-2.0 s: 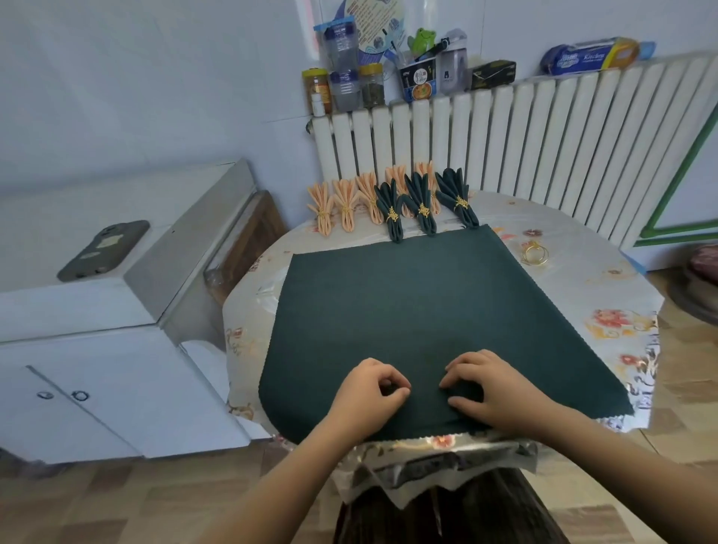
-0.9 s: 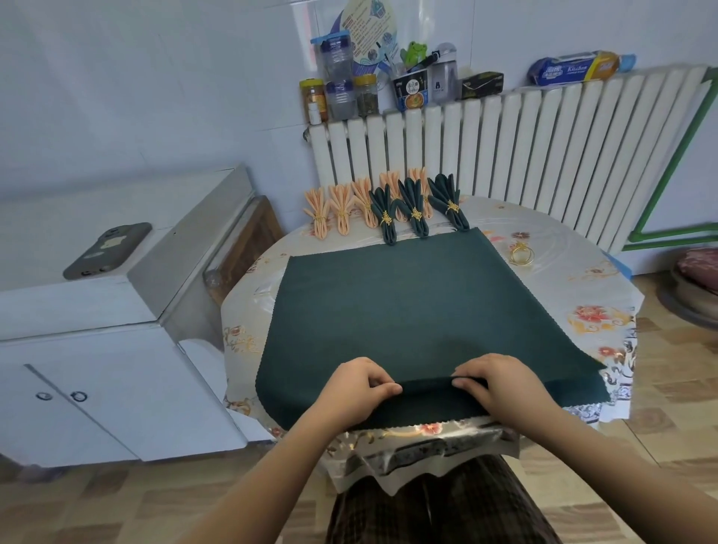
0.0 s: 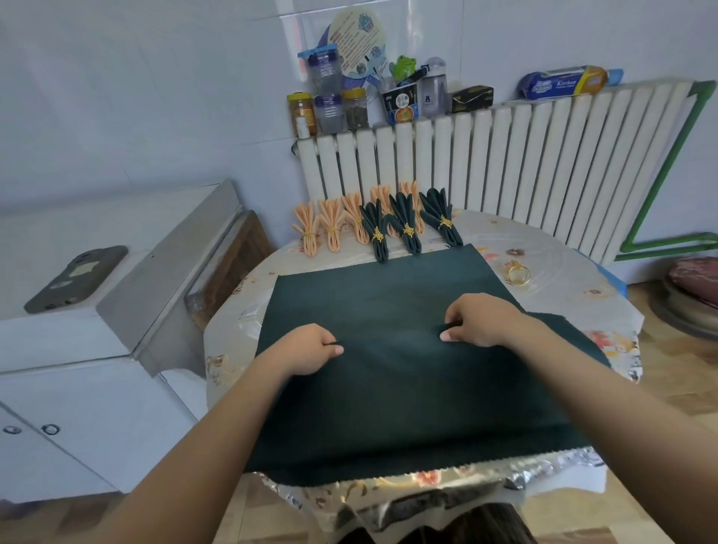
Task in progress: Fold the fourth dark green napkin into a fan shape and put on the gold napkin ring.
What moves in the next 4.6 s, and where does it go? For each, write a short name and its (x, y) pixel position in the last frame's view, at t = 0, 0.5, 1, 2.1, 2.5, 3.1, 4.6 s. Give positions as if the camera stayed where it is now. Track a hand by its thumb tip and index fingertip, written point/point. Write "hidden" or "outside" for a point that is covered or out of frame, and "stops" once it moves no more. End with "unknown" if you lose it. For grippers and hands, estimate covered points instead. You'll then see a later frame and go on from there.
dark green cloth napkin: (404, 365) (392, 346) (389, 341) (397, 336) (399, 335) (382, 333) (392, 341)
left hand: (340, 346)/(320, 358) (325, 299)/(325, 305) (327, 298)/(329, 300) (315, 307)/(303, 307) (293, 315)/(290, 301) (323, 330)/(331, 337) (372, 335)/(371, 313)
right hand: (437, 333)/(449, 336) (412, 283)/(415, 285) (413, 287)/(414, 289) (348, 334)/(349, 327) (348, 331)/(349, 322) (358, 341)/(357, 350) (387, 382)/(386, 375)

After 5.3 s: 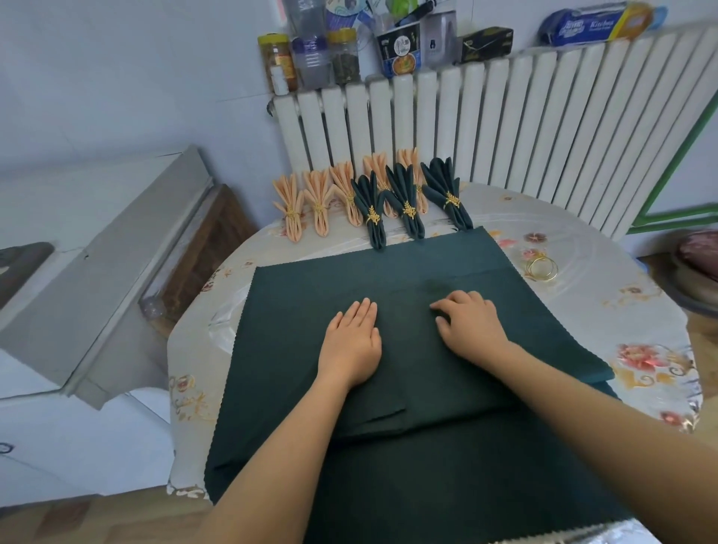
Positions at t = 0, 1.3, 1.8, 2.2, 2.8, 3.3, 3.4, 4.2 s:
left hand: (373, 323)/(372, 297) (374, 321)/(371, 297) (399, 339)/(397, 309) (399, 337)/(398, 305) (388, 328)/(381, 311) (382, 416)/(381, 396) (379, 418)/(379, 403) (386, 415)/(382, 412)
right hand: (436, 312)/(430, 301) (430, 359)/(420, 348) (405, 403)/(402, 393) (417, 405)/(419, 398) (410, 435)/(400, 404) (416, 432)/(406, 429) stops

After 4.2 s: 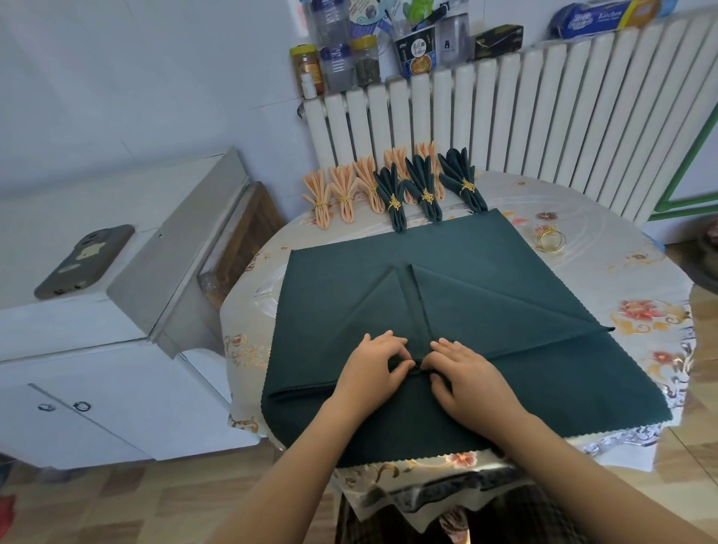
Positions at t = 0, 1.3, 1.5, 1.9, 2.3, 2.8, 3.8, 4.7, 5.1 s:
dark green cloth napkin: (417, 320) (418, 320) (419, 320) (418, 324) (416, 323) (426, 305) (440, 311) stops
left hand: (410, 359)/(406, 358) (412, 367)/(414, 358) (409, 361)/(411, 354) (376, 363)/(365, 326) (346, 373)/(359, 365) (373, 269)/(386, 277) (387, 278)/(382, 284) (408, 296)/(397, 275) (419, 325)/(436, 312)
right hand: (437, 376)/(426, 371) (436, 376)/(423, 359) (437, 381)/(426, 369) (429, 382)/(428, 372) (428, 374)/(438, 375) (418, 369)/(440, 373) (425, 356)/(435, 357) (425, 369)/(431, 362) (428, 372)/(431, 363)

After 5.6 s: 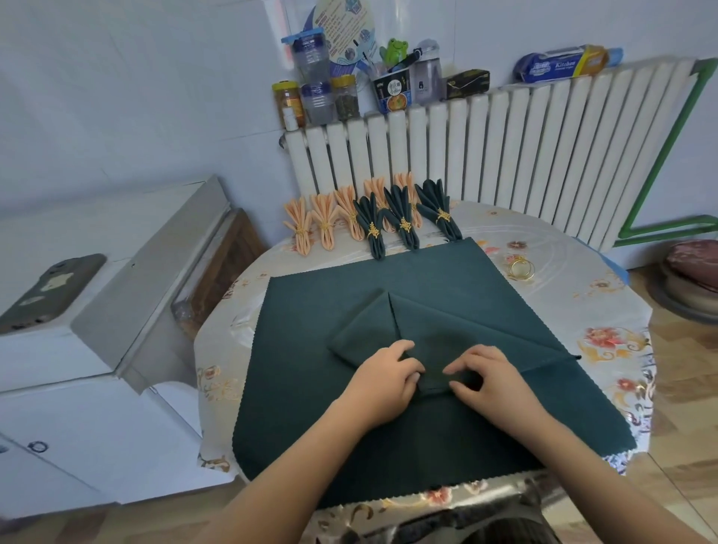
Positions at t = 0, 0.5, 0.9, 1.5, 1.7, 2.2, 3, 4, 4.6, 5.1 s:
dark green cloth napkin: (415, 342) (417, 338) (406, 349) (398, 350) (398, 351) (393, 349) (396, 384) (393, 383) (392, 377) (397, 372)
left hand: (416, 372)/(419, 367) (435, 375)/(429, 372) (421, 392)/(415, 403) (411, 399)/(411, 357) (412, 390)/(414, 365) (396, 384)/(410, 372) (414, 388)/(425, 363) (393, 402)/(400, 361) (386, 430)/(383, 406) (375, 376)/(371, 401)
right hand: (449, 385)/(443, 377) (460, 396)/(465, 386) (495, 315)/(490, 307) (398, 308)/(399, 297) (397, 307)/(401, 300) (385, 413)/(388, 402) (440, 397)/(420, 375) (441, 393)/(428, 393) (433, 396)/(441, 404) (440, 386)/(441, 385)

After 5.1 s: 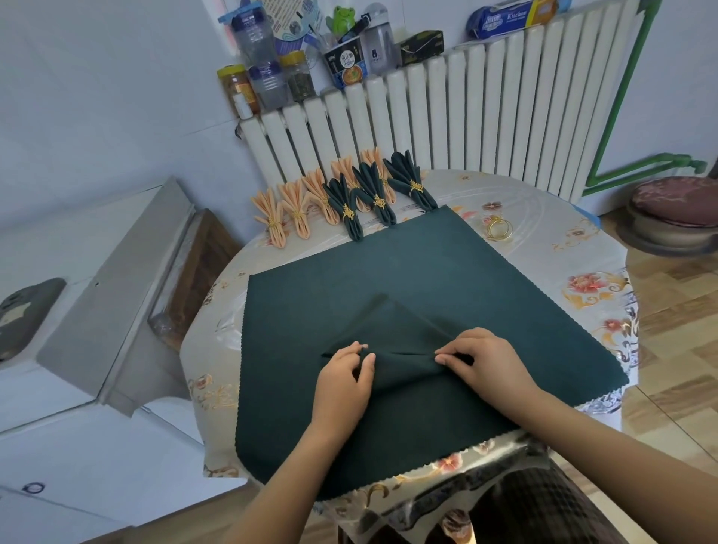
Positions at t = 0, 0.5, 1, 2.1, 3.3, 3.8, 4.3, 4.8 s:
dark green cloth napkin: (393, 350) (395, 350) (399, 349) (405, 354) (402, 360) (405, 337) (391, 369) (382, 366)
left hand: (371, 357)/(370, 383) (369, 354)/(370, 334) (406, 311)/(424, 314) (404, 356)/(419, 333) (400, 360)/(402, 326) (402, 326)/(395, 323) (373, 382)/(348, 370) (367, 377)/(333, 368)
right hand: (437, 356)/(437, 356) (442, 364)/(428, 366) (418, 350)/(425, 355) (443, 370)/(445, 364) (426, 356)/(435, 344) (429, 337)/(432, 330) (425, 370)/(422, 356) (417, 353)/(405, 346)

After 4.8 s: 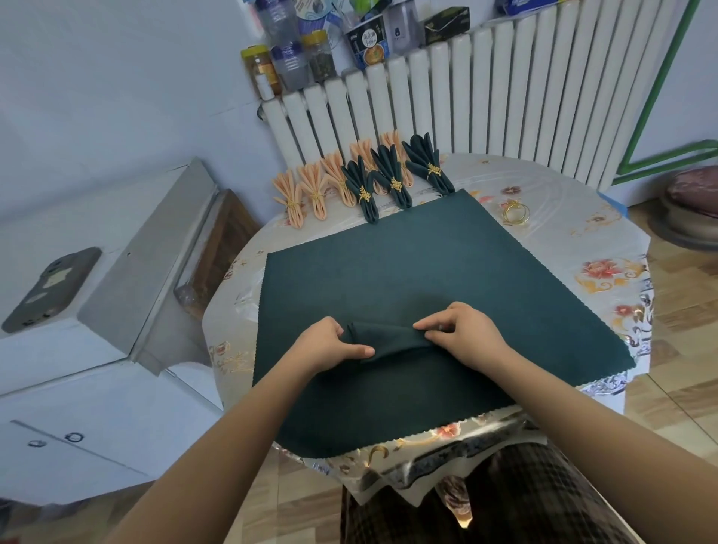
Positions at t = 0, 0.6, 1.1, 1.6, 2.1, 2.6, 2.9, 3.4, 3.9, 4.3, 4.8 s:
dark green cloth napkin: (389, 341) (397, 344) (401, 324) (415, 283) (420, 235) (429, 239) (428, 244) (421, 276) (403, 308) (409, 338) (403, 336)
gold leaf napkin ring: (515, 215) (515, 215) (515, 215) (515, 215) (520, 215) (524, 215) (529, 224) (471, 270) (427, 307) (410, 342) (405, 338)
left hand: (374, 350)/(342, 341) (382, 361)/(384, 341) (396, 332)/(384, 327) (414, 277)/(409, 267) (424, 226)/(418, 223) (434, 231)/(430, 228) (433, 236)/(429, 232) (420, 267)/(419, 260) (415, 302)/(421, 300) (385, 312)/(383, 294) (386, 319)/(386, 331)
right hand: (424, 329)/(412, 323) (425, 365)/(420, 342) (419, 333)/(430, 334) (440, 284)/(441, 280) (500, 214)/(531, 197) (511, 216)/(537, 199) (509, 227)/(524, 209) (457, 286)/(467, 265) (409, 324)/(430, 298) (402, 321)/(421, 325) (401, 317)/(403, 324)

